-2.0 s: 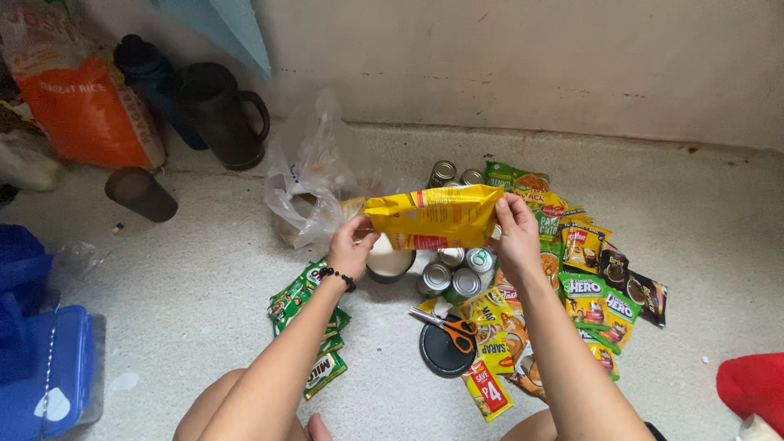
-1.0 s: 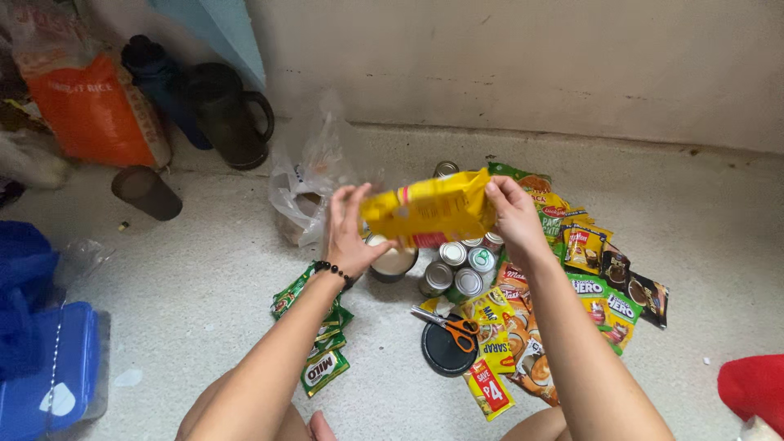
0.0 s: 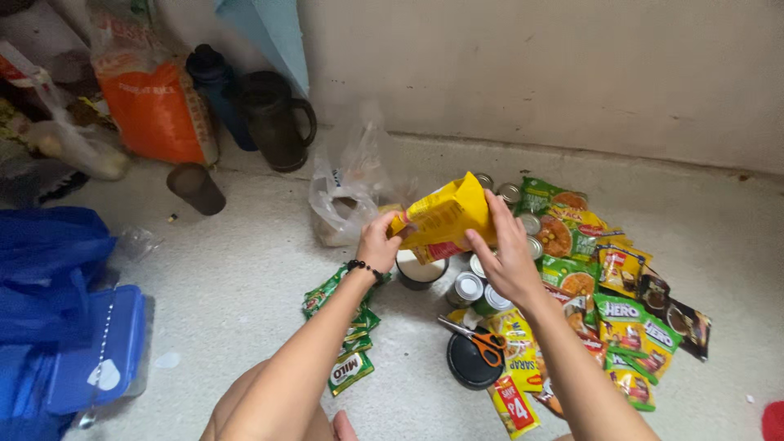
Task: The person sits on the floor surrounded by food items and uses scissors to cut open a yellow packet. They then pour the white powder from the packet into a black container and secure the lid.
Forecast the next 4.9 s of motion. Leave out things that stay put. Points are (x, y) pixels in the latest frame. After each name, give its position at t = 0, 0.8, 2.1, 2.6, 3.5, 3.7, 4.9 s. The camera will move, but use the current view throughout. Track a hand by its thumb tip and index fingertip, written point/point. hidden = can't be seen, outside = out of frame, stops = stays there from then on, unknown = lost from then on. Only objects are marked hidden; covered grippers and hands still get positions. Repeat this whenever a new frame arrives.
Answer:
yellow Krem-Top creamer packet: (446, 218) (454, 214) (448, 220) (448, 225) (442, 239) (453, 223) (451, 229)
left hand: (409, 229)/(405, 217) (414, 226)/(411, 216) (419, 235)/(411, 204) (421, 235)/(428, 196) (440, 229)/(442, 215) (445, 249)/(425, 197) (426, 292)/(428, 281)
right hand: (472, 229)/(496, 188) (488, 229)/(496, 208) (471, 234)/(482, 225) (479, 230)/(473, 225) (473, 232)/(477, 226) (489, 219)/(491, 218) (508, 214)/(512, 218)

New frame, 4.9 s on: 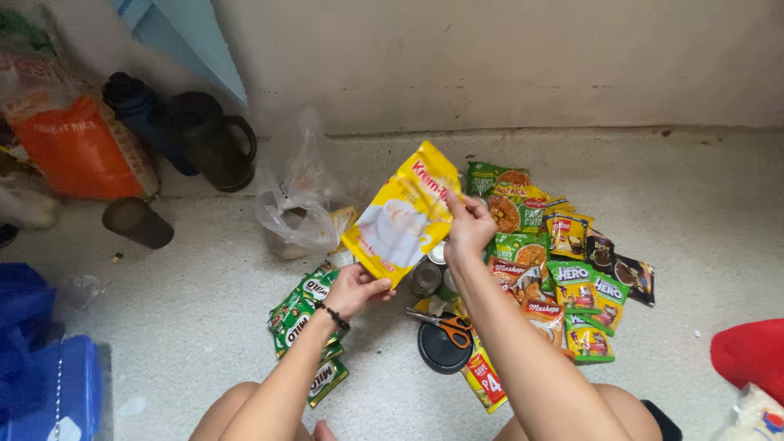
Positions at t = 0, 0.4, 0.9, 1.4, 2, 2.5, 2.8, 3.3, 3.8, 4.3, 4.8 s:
yellow Krem-Top creamer packet: (402, 217) (395, 237) (404, 226) (405, 234) (401, 267) (409, 287) (421, 282) (401, 272) (402, 272) (403, 264) (399, 286)
left hand: (387, 282)/(389, 271) (370, 220)/(362, 199) (369, 198)/(358, 195) (367, 207)/(363, 213) (378, 221)/(379, 211) (364, 247)/(374, 246) (379, 259)/(390, 261) (385, 233)/(391, 226) (392, 239)/(395, 229) (388, 231)/(389, 226) (379, 256)/(388, 258)
right hand: (453, 193)/(457, 197) (425, 198)/(438, 187) (435, 208)/(450, 196) (443, 204)/(441, 196) (426, 229)/(419, 223) (442, 248)/(429, 247) (442, 240)/(440, 239) (444, 236)/(437, 238) (414, 246)/(410, 234) (411, 241)/(408, 231) (442, 297)/(425, 272)

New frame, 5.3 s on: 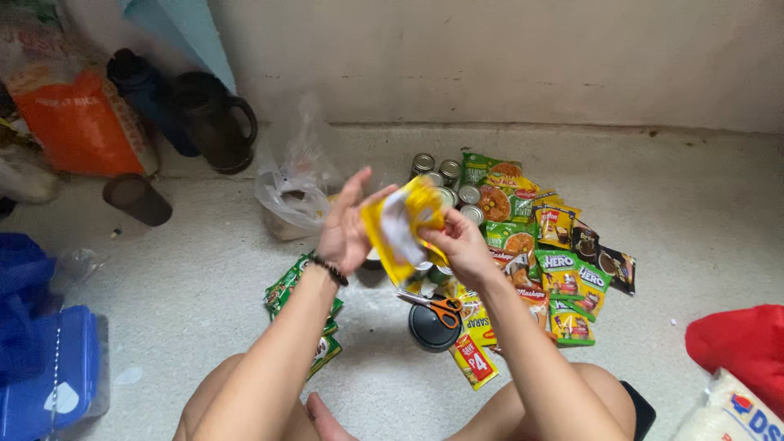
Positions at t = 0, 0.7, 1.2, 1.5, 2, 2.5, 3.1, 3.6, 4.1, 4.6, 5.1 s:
yellow Krem-Top creamer packet: (403, 229) (407, 223) (393, 203) (389, 209) (424, 203) (387, 217) (403, 214) (401, 216) (408, 204) (359, 218) (364, 228)
left hand: (368, 204)/(377, 177) (393, 237)/(393, 227) (409, 221)/(379, 194) (388, 205)/(387, 189) (414, 211)/(419, 210) (380, 203)/(398, 204) (401, 215)/(399, 203) (389, 229)/(395, 218) (369, 224)/(373, 206) (391, 253)/(404, 216) (379, 236)/(374, 221)
right hand: (421, 234)/(418, 214) (418, 227)/(423, 204) (387, 248)/(398, 207) (395, 236)/(390, 212) (423, 195)/(417, 187) (406, 230)/(394, 202) (409, 230)/(408, 205) (433, 214)/(434, 197) (419, 227)/(446, 205) (419, 222)/(413, 221) (414, 278)/(425, 280)

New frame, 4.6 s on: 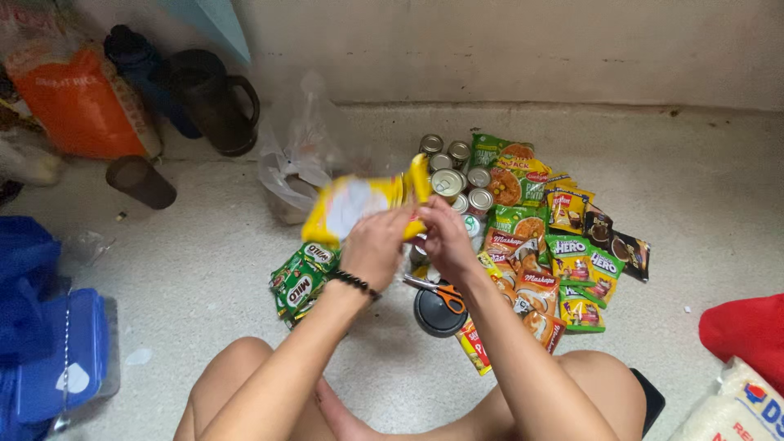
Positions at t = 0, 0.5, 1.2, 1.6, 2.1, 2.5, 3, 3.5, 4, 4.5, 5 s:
yellow Krem-Top creamer packet: (361, 207) (367, 218) (377, 215) (397, 210) (410, 204) (387, 217) (407, 223) (411, 250) (402, 211) (417, 219) (416, 242)
small yellow and silver packet scrap: hidden hidden (429, 273) (448, 235) (433, 191) (432, 214) (427, 220) hidden hidden hidden hidden
left hand: (396, 244)/(409, 206) (383, 227)/(378, 211) (393, 219)/(382, 200) (402, 215)/(393, 197) (422, 216)/(410, 197) (417, 227)/(416, 207) (429, 235)/(421, 213) (430, 229)/(423, 208) (398, 201)/(412, 180) (424, 214)/(401, 196) (405, 201)/(399, 214)
right hand: (425, 210)/(419, 209) (419, 267)/(431, 269) (428, 275)/(436, 272) (450, 241)/(456, 228) (451, 206)/(445, 185) (445, 222)/(434, 210) (442, 221)/(429, 215) (430, 227)/(430, 216) (423, 220)/(419, 197) (428, 204)/(435, 195) (425, 204)/(421, 196)

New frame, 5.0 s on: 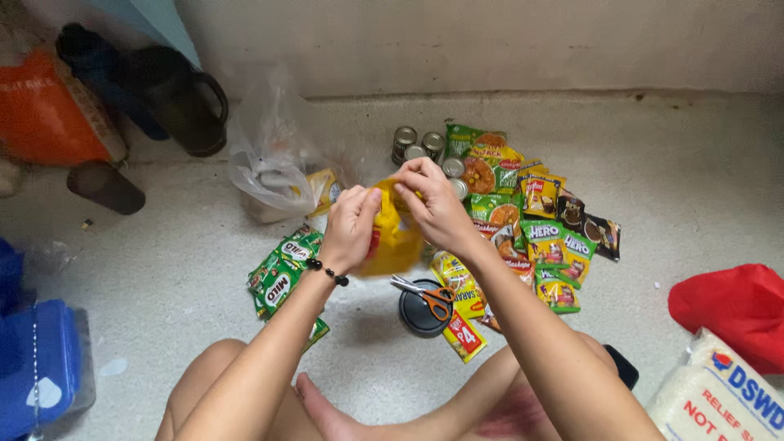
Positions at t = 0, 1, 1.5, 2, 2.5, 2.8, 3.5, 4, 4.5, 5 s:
yellow Krem-Top creamer packet: (391, 230) (382, 198) (370, 249) (376, 246) (343, 228) (344, 242) (350, 262) (348, 264) (354, 271) (373, 271)
orange-handled scissors: (426, 294) (426, 294) (426, 294) (426, 294) (416, 283) (420, 278) (424, 209) (434, 211) stops
wide tin can with gold pull-tab top: (422, 172) (422, 172) (422, 172) (422, 172) (422, 172) (422, 172) (422, 172) (424, 170) (445, 145) (423, 162)
left hand: (378, 190)/(374, 203) (384, 192)/(387, 189) (384, 213)/(380, 200) (375, 233)/(368, 202) (340, 208)/(338, 195) (340, 223)/(339, 212) (347, 239)/(340, 228) (345, 239)/(343, 227) (359, 241)/(353, 230) (367, 240)/(363, 229)
right hand: (398, 192)/(394, 184) (396, 204)/(399, 195) (387, 233)/(381, 209) (399, 215)/(405, 199) (422, 298)/(426, 273) (422, 283)/(422, 273) (428, 190)/(438, 160) (409, 184)/(432, 149) (427, 152)/(459, 129) (373, 232)/(362, 205)

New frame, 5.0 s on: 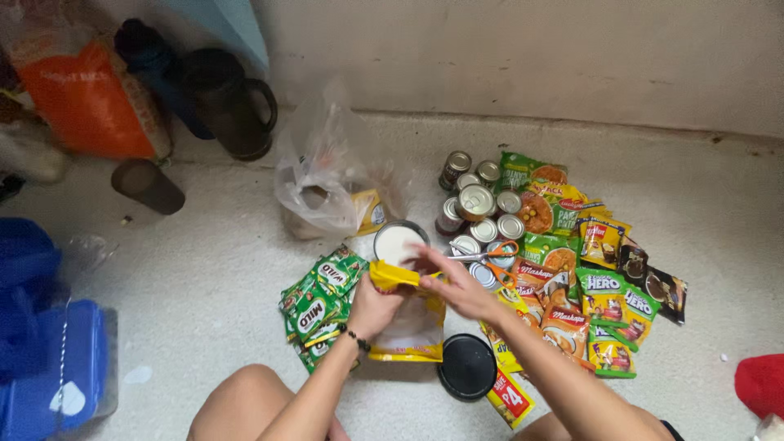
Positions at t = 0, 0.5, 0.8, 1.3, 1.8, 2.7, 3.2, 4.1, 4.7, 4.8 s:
yellow Krem-Top creamer packet: (407, 314) (423, 317) (434, 337) (407, 347) (407, 347) (407, 347) (391, 341) (391, 427) stops
round black lid: (467, 366) (467, 366) (467, 366) (467, 366) (467, 366) (467, 366) (456, 364) (435, 327) stops
white tissue: hidden hidden hidden hidden (554, 323) (552, 285) (467, 329) (446, 309) (450, 300) (447, 302)
left hand: (411, 290)/(407, 275) (431, 305)/(404, 248) (430, 324)/(442, 314) (405, 317)/(419, 287) (482, 331)/(491, 283) (454, 293)/(458, 258) (374, 331)/(369, 297) (403, 280)/(458, 297) (415, 288)/(452, 296) (415, 288)/(449, 300)
right hand: (420, 284)/(409, 249) (455, 319)/(444, 294) (462, 323)/(451, 303) (491, 310)/(490, 296) (563, 309)/(566, 299) (563, 291)/(551, 280) (450, 388)/(465, 321) (461, 329)/(455, 305) (460, 316)/(459, 305) (457, 319)/(453, 305)

